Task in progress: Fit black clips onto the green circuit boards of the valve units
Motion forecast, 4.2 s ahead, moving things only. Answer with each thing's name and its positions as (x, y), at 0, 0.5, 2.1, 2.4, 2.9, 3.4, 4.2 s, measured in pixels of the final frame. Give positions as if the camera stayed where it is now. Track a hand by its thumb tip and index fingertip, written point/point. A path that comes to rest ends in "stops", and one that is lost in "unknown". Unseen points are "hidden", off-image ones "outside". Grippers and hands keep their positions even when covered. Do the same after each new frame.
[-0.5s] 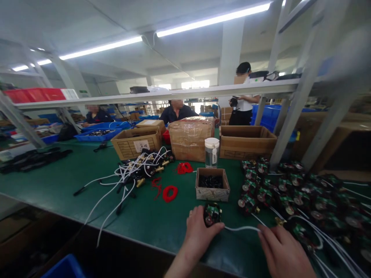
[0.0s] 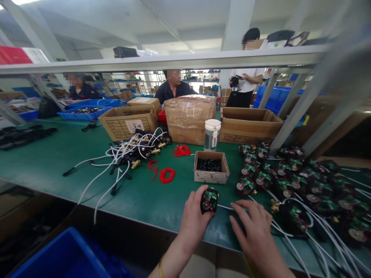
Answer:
thin red wire piece: hidden hidden (168, 173) (177, 176) (205, 204) (213, 205) (209, 207)
left hand: (208, 211)/(207, 187) (214, 213)/(207, 189) (165, 171)/(167, 172) (173, 173)/(172, 175) (206, 201)/(201, 201) (197, 183)/(203, 195) (207, 217)/(207, 208)
right hand: (236, 215)/(231, 206) (232, 206)/(228, 205) (235, 213)/(229, 206) (234, 213)/(228, 206) (209, 211)/(204, 200) (213, 202)/(213, 207) (211, 203)/(212, 207)

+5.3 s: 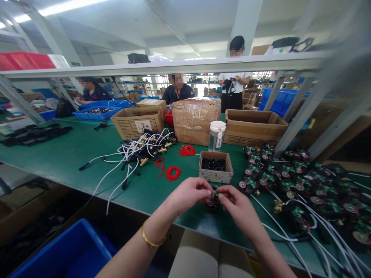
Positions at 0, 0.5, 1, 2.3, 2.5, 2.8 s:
thin red wire piece: (215, 193) (214, 191) (212, 203) hidden hidden hidden
left hand: (212, 195)/(213, 194) (213, 192)/(213, 192) (209, 204)/(213, 206) (207, 186)/(212, 189) stops
right hand: (219, 194)/(215, 193) (216, 192)/(215, 192) (217, 202)/(216, 208) (218, 188)/(217, 195) (218, 188)/(217, 193) (219, 189)/(218, 190)

